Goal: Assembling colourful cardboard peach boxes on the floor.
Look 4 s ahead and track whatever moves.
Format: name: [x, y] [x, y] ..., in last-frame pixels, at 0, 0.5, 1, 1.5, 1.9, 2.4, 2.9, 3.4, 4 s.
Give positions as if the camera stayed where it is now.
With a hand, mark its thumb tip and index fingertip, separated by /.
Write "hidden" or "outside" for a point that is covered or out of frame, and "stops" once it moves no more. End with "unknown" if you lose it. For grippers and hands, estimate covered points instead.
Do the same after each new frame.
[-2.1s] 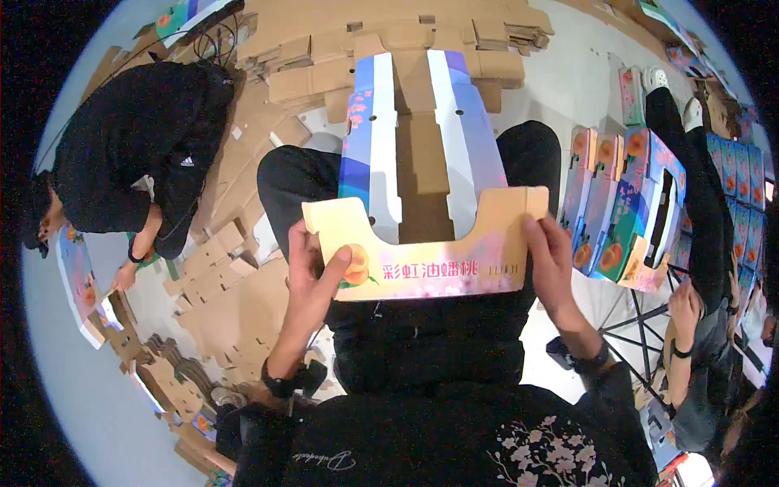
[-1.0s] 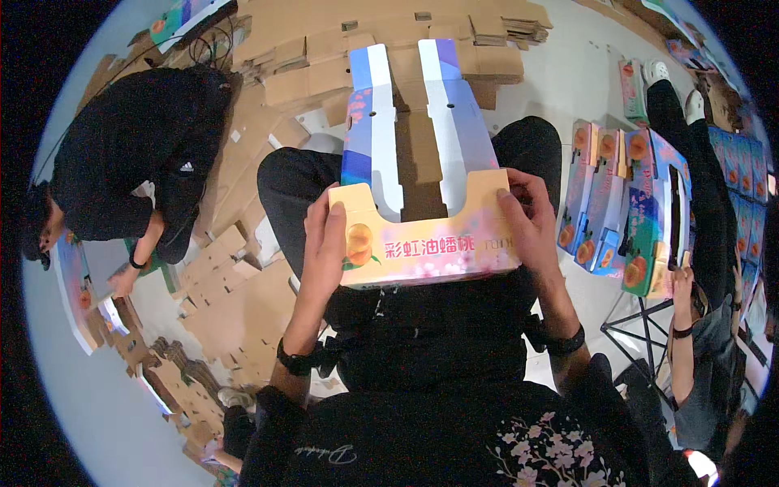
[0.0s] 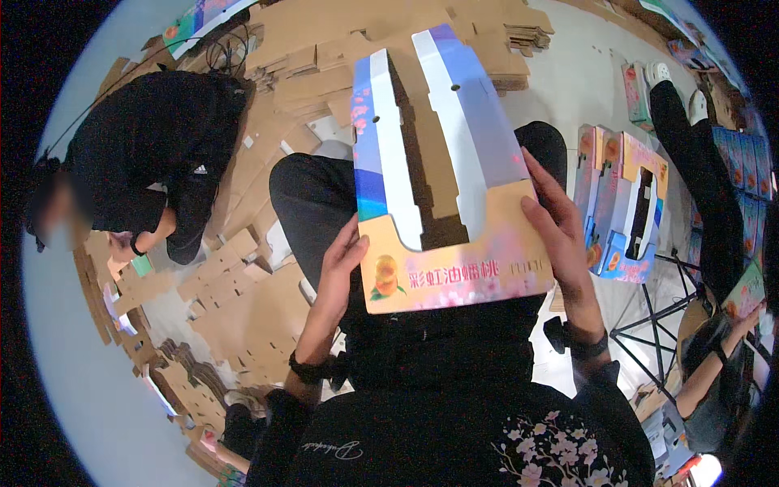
colourful cardboard peach box: [436, 183] [391, 180] [345, 168] [323, 28] [428, 115] [430, 222] [434, 226] [439, 223] [425, 181]
left hand: [364, 237]/[366, 214] [303, 150]/[219, 77] [222, 82]/[215, 40] unknown
right hand: [525, 200]/[528, 157] [503, 291]/[452, 269] [476, 334]/[435, 316] [658, 202]/[704, 166] [515, 210]/[643, 124] [469, 267]/[472, 189] [506, 222]/[510, 166] [528, 269]/[548, 212] [493, 221]/[492, 185]

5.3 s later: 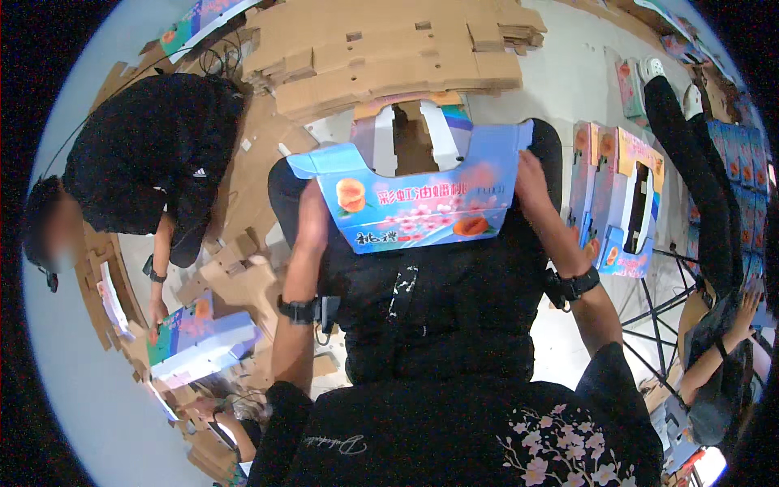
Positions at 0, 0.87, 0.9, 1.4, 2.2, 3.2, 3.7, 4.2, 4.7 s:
colourful cardboard peach box: [415, 174] [419, 177] [419, 178] [416, 176] [433, 131] [640, 218] stops
left hand: [319, 178]/[333, 172] [343, 163]/[352, 152] [342, 162]/[351, 151] [348, 165]/[350, 149] [398, 203]/[320, 150] [373, 242]/[360, 179] [354, 228]/[344, 194] [326, 218]/[325, 203] [330, 217]/[327, 197]
right hand: [504, 148]/[494, 147] [483, 143]/[475, 137] [483, 143]/[475, 138] [477, 147]/[468, 140] [535, 187]/[560, 135] [638, 238]/[645, 233] [554, 140]/[563, 122] [477, 91]/[493, 88] [499, 73]/[517, 75]

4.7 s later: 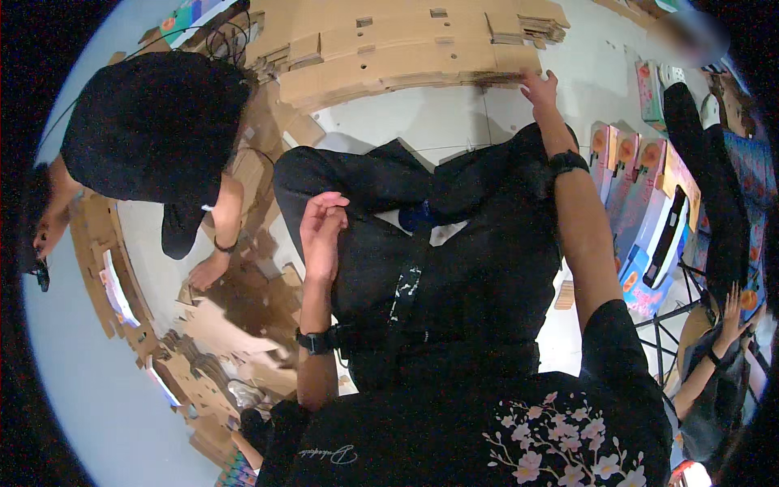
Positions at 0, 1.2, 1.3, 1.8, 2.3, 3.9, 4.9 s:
colourful cardboard peach box: [404, 33] [394, 22] [398, 24] [422, 100] [432, 91] [412, 49] [379, 65]
left hand: [340, 217]/[338, 196] [382, 236]/[384, 222] [381, 246]/[382, 232] [374, 237]/[373, 230] [383, 225]/[376, 238] [467, 203]/[464, 177] [488, 189]/[465, 129]
right hand: [519, 67]/[537, 69] [593, 51]/[572, 49] [621, 94]/[595, 86] [504, 252]/[486, 256] [553, 240]/[510, 230] [526, 137]/[485, 160] [347, 206]/[348, 231]

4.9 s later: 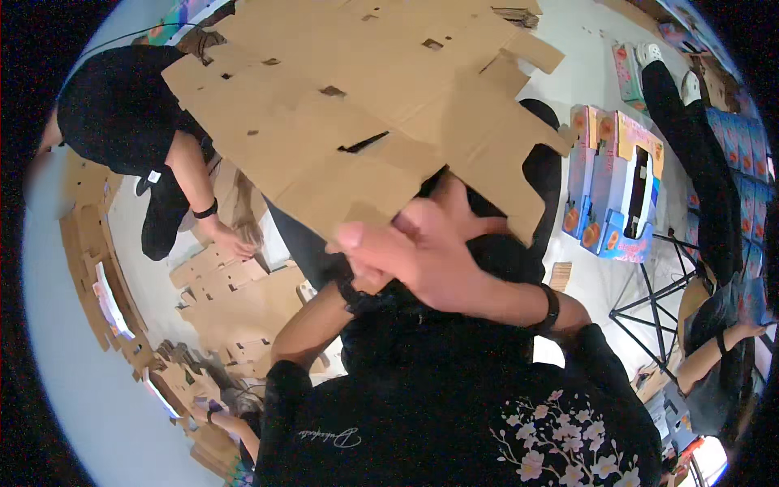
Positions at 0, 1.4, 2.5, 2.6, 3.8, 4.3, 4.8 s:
colourful cardboard peach box: [371, 79] [417, 203] [409, 212] [409, 213] [405, 209] [421, 212] [437, 207]
left hand: [483, 201]/[459, 142] [371, 327]/[351, 293] [356, 310]/[341, 294] [357, 309]/[344, 293] [315, 304]/[294, 286] [346, 289]/[340, 239] [370, 307]/[408, 261]
right hand: [355, 240]/[356, 262] [547, 243]/[559, 221] [606, 224]/[582, 175] [592, 227]/[579, 174] [520, 223]/[544, 155] [525, 262]/[514, 213] [521, 274]/[489, 240]

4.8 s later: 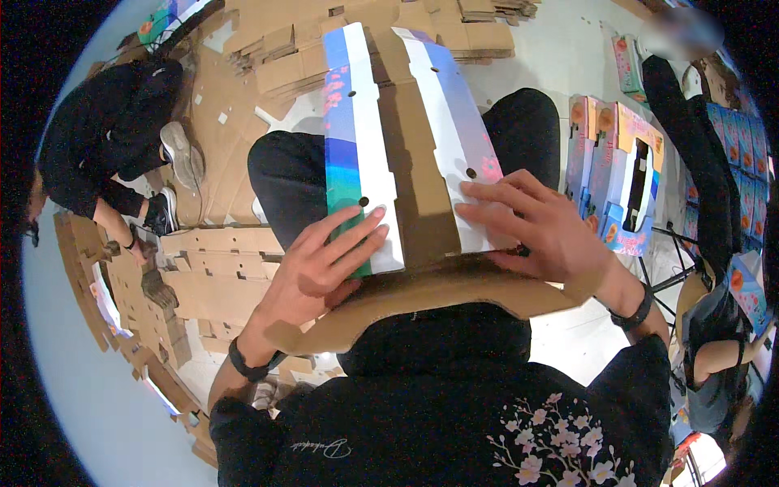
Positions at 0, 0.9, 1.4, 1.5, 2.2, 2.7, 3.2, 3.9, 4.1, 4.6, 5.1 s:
colourful cardboard peach box: [416, 177] [405, 163] [394, 155] [394, 156] [398, 149] [403, 123] [402, 134] [328, 78] [414, 115] [449, 219] [444, 215]
left hand: [349, 282]/[385, 233] [357, 276]/[360, 230] [327, 203]/[288, 170] [321, 196]/[303, 165] [324, 180]/[321, 156] [318, 186]/[280, 141] [198, 141]/[185, 108] [88, 148]/[114, 66] [163, 92]/[214, 21] [367, 196]/[391, 177] [401, 260]/[410, 214]
right hand: [508, 251]/[470, 210] [495, 240]/[488, 201] [500, 174]/[506, 146] [491, 175]/[492, 149] [484, 143]/[482, 125] [536, 143]/[550, 79] [576, 258]/[563, 165] [605, 196]/[680, 110] [529, 198]/[608, 84] [526, 195]/[519, 164] [503, 192]/[505, 151]

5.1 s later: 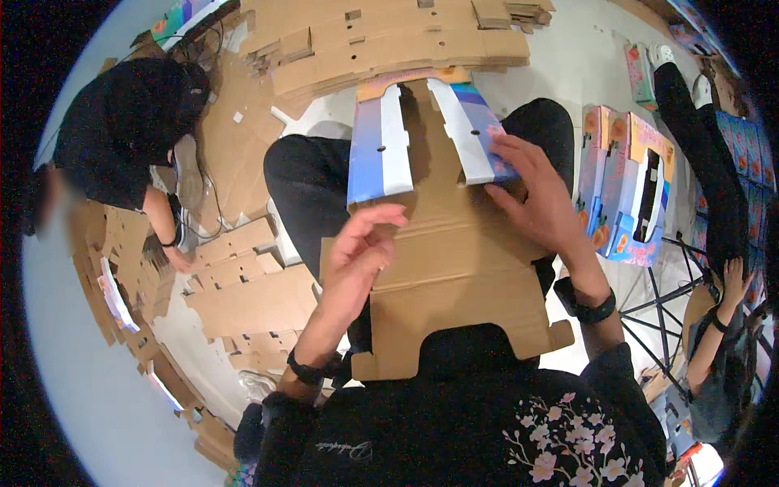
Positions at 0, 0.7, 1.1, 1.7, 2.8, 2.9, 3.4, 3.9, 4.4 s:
colourful cardboard peach box: [436, 213] [432, 206] [436, 207] [437, 207] [419, 153] [420, 153] [418, 143] stops
left hand: [392, 258]/[402, 212] [367, 260]/[370, 222] [357, 256]/[361, 228] [369, 274]/[357, 223] [341, 212]/[328, 169] [346, 206]/[330, 163] [355, 134]/[351, 128] [346, 137]/[356, 131] [352, 148]/[344, 143]
right hand: [498, 191]/[499, 149] [504, 175]/[508, 132] [538, 181]/[554, 148] [530, 243]/[547, 176] [526, 198]/[525, 152] [521, 197]/[521, 149] [488, 118]/[490, 113] [485, 120]/[482, 115] [482, 128]/[481, 111]

